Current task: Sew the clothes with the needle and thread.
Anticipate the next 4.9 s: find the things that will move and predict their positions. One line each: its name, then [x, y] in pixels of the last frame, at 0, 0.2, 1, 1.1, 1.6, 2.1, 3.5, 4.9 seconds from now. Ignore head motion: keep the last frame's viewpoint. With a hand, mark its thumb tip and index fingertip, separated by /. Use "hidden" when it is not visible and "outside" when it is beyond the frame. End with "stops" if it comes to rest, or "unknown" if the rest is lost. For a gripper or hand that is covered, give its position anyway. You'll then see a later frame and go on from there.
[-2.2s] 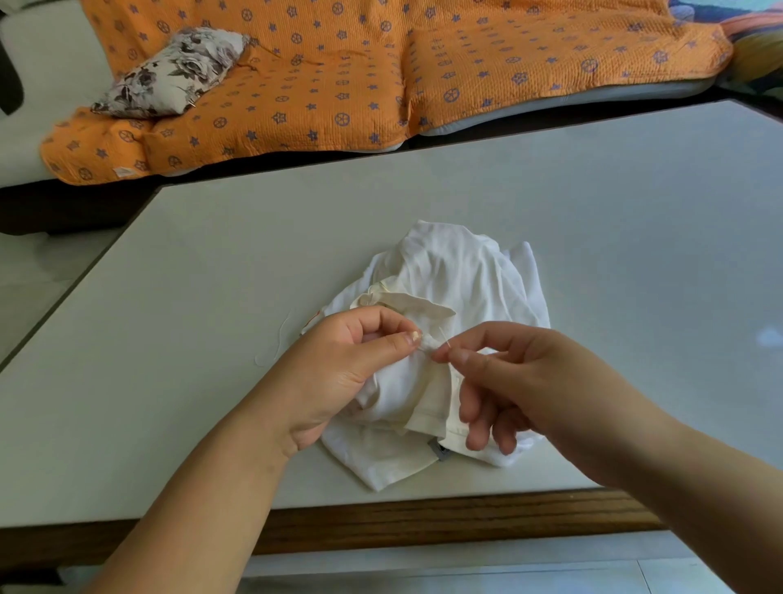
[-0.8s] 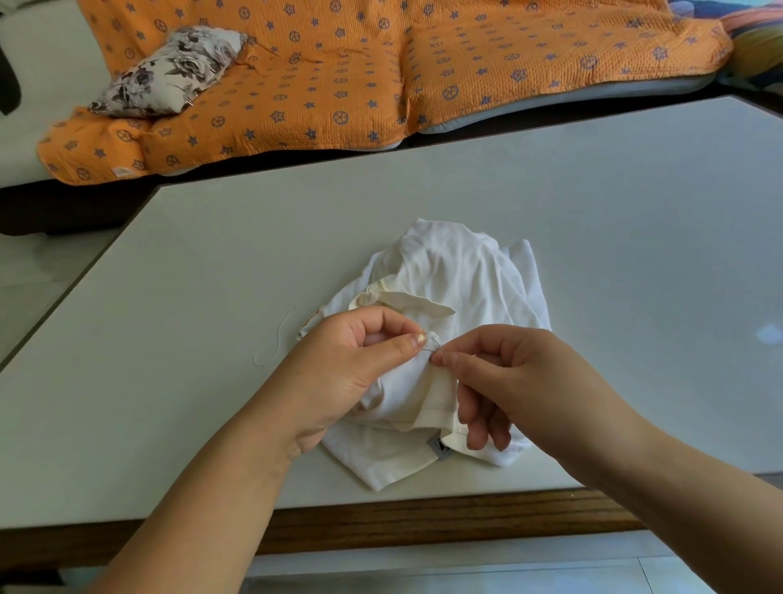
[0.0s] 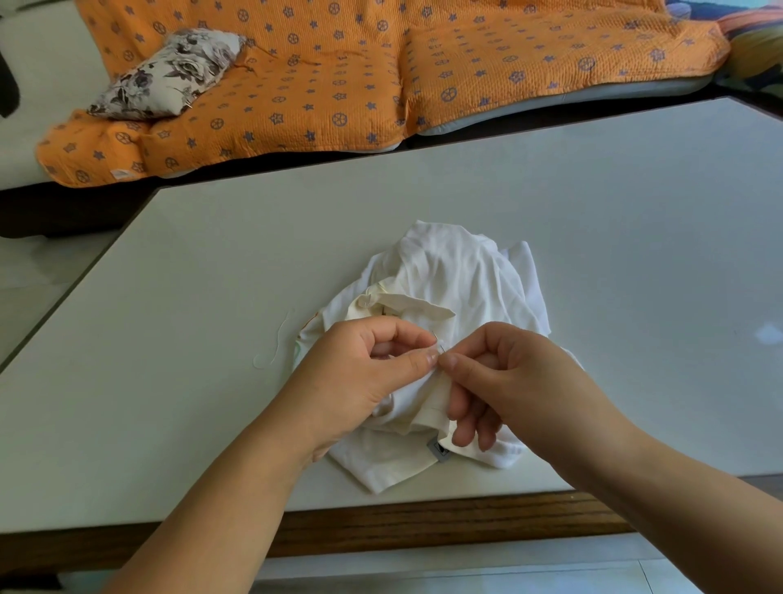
sewing needle with thread: [439, 352] [442, 349] [498, 274] [508, 261] [470, 291] [443, 350] [437, 354] [454, 321]
left hand: [436, 354]/[443, 347] [438, 361]/[452, 349] [444, 368]/[454, 365] [445, 368]/[455, 368] [440, 365]/[445, 359] [428, 359]/[436, 358] [424, 362]/[433, 356] [440, 368]/[440, 362]
right hand: [444, 356]/[448, 372] [446, 349]/[449, 345] [490, 285]/[488, 290] [501, 270]/[498, 274] [479, 296]/[474, 299] [461, 353]/[444, 357] [452, 357]/[440, 363] [462, 315]/[458, 329]

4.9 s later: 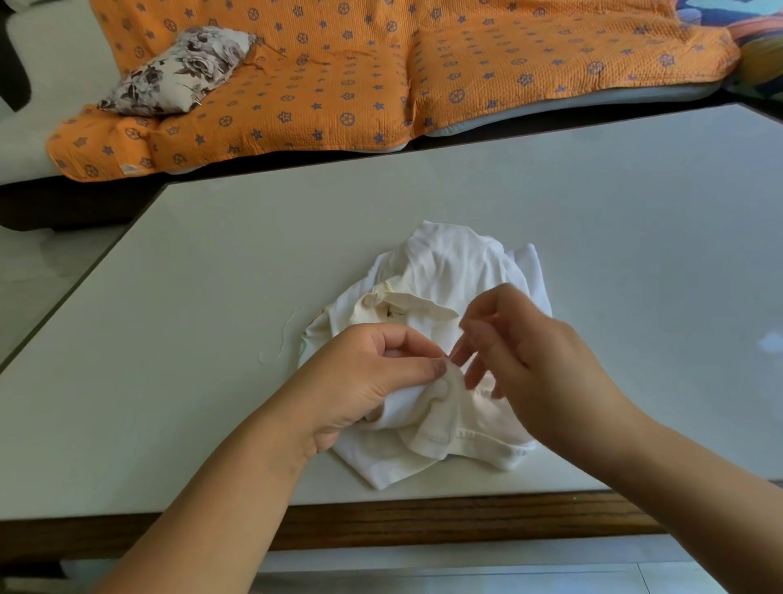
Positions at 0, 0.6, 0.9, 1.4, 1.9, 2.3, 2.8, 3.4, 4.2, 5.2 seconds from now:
sewing needle with thread: [461, 321] [569, 251] [513, 262] [438, 354] [433, 356] [433, 356] [441, 359] [449, 349] [494, 289] [457, 333]
left hand: [446, 367]/[446, 361] [436, 358]/[440, 354] [435, 355]/[436, 352] [420, 344]/[432, 343] [417, 348]/[422, 344] [421, 352]/[423, 346] [433, 362]/[433, 357] [449, 365]/[459, 354] [446, 360]/[454, 358] [435, 358]/[444, 352]
right hand: [470, 314]/[465, 328] [544, 259]/[551, 258] [510, 275]/[506, 276] [444, 364]/[441, 378] [448, 370]/[435, 378] [447, 370]/[436, 379] [451, 360]/[446, 375] [453, 351]/[446, 351] [500, 285]/[491, 296] [455, 339]/[454, 349]

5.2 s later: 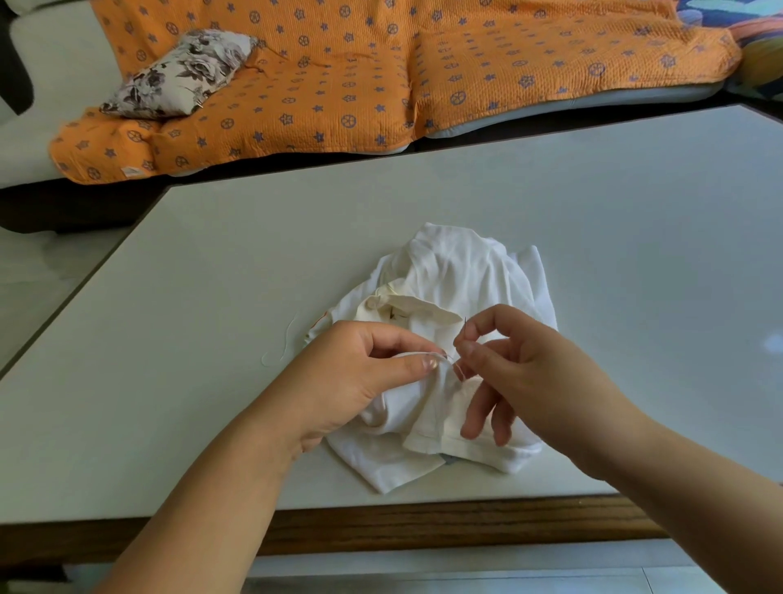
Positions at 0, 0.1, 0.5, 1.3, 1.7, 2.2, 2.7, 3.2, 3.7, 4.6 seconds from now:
sewing needle with thread: [460, 337] [456, 342] [448, 341] [445, 361] stops
right hand: [459, 342]/[457, 353] [455, 346]/[454, 358] [465, 353]/[450, 354] [465, 366]/[453, 372] [462, 370]/[450, 373] stops

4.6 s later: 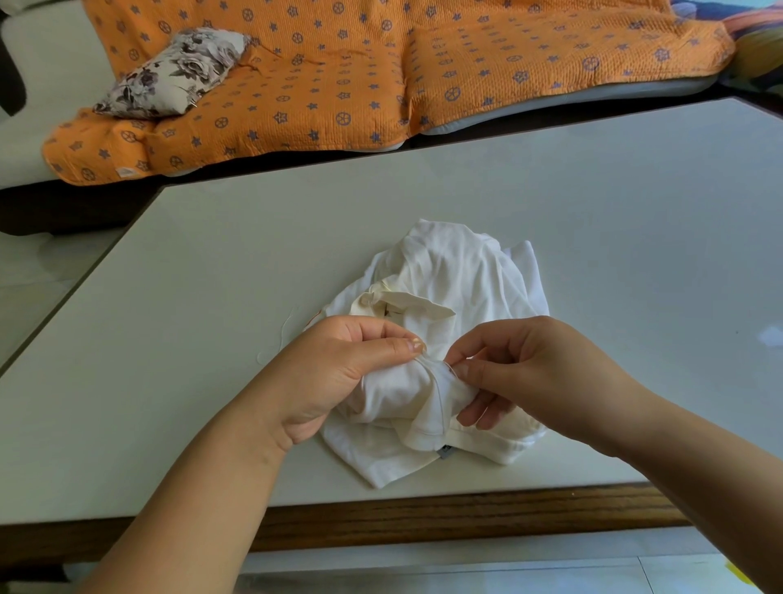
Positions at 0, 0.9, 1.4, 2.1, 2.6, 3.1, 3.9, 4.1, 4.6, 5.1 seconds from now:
sewing needle with thread: [439, 361] [438, 347] [437, 337] [446, 336] [497, 276] [490, 281] [423, 350] [423, 348] [432, 346] [435, 347]
left hand: [420, 350]/[431, 352] [438, 359]/[441, 357] [439, 359]/[444, 358] [443, 360]/[446, 352] [425, 345]/[432, 342] [417, 339]/[426, 334] [414, 337]/[426, 335] [414, 339]/[419, 337] [426, 346]/[425, 344] [437, 353]/[434, 350]
right hand: [458, 368]/[446, 369] [457, 353]/[441, 347] [446, 352]/[441, 349] [448, 329]/[445, 343] [494, 279]/[488, 287] [486, 294]/[488, 295] [444, 364]/[429, 366] [444, 361]/[432, 365] [444, 353]/[441, 367] [445, 348]/[441, 357]

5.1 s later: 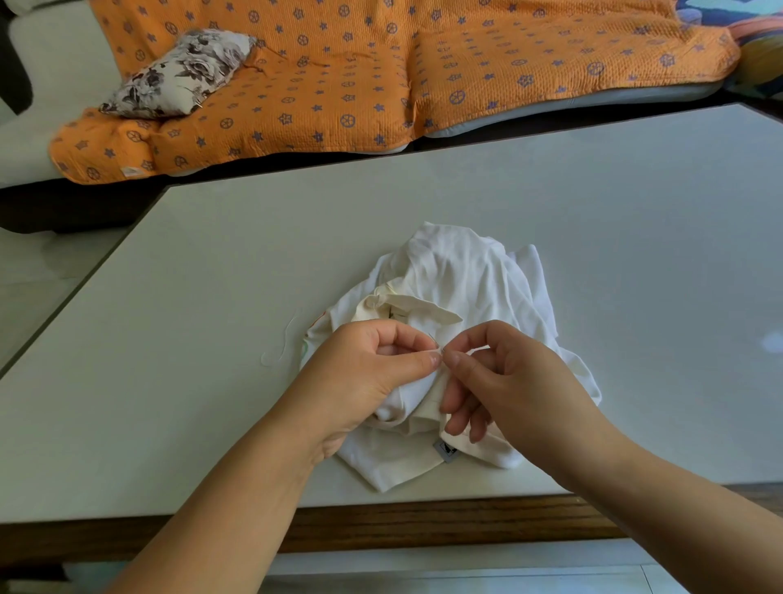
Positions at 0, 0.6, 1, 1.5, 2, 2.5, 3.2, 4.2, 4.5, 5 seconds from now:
sewing needle with thread: [440, 350] [444, 351] [445, 349] [439, 341] [443, 341] [445, 342] [447, 339] [539, 257] [451, 343] [468, 318]
left hand: [442, 356]/[439, 353] [440, 363]/[447, 355] [441, 350]/[448, 345] [431, 339]/[438, 336] [433, 341]/[440, 339] [434, 341]/[441, 339] [443, 350]/[448, 348] [454, 360]/[454, 356] [430, 349]/[439, 348] [420, 340]/[430, 333]
right hand: [450, 352]/[446, 361] [451, 352]/[436, 351] [446, 355]/[454, 348] [438, 355]/[459, 352] [438, 358]/[443, 377] [433, 357]/[436, 377] [445, 335]/[443, 343] [527, 264]/[520, 266] [455, 336]/[453, 349] [479, 318]/[485, 319]

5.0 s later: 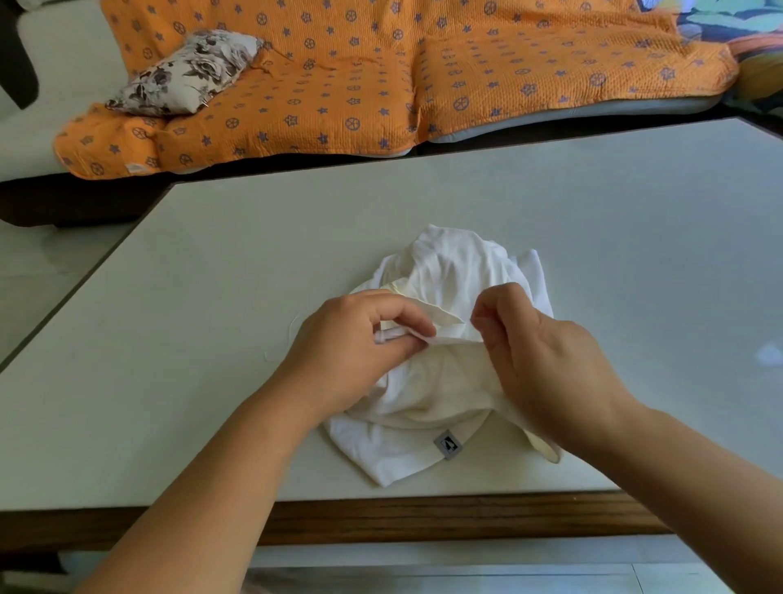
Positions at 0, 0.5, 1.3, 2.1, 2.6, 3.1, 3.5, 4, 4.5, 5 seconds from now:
sewing needle with thread: [472, 318] [458, 361] [456, 353] [425, 366] [442, 342] [469, 337] [471, 335] [526, 300] [512, 304] [431, 357]
left hand: [425, 339]/[434, 332] [418, 334]/[428, 325] [431, 355]/[431, 356] [416, 356]/[420, 353] [418, 366]/[424, 364] [419, 359]/[429, 350] [429, 366]/[440, 360] [420, 370]/[429, 373] [441, 332]/[453, 378] [417, 358]/[426, 372]
right hand: [484, 318]/[488, 319] [465, 369]/[464, 376] [452, 364]/[447, 372] [441, 371]/[430, 376] [442, 350]/[441, 357] [472, 337]/[466, 343] [471, 336]/[465, 344] [523, 301]/[515, 307] [496, 314]/[497, 314] [450, 368]/[441, 368]

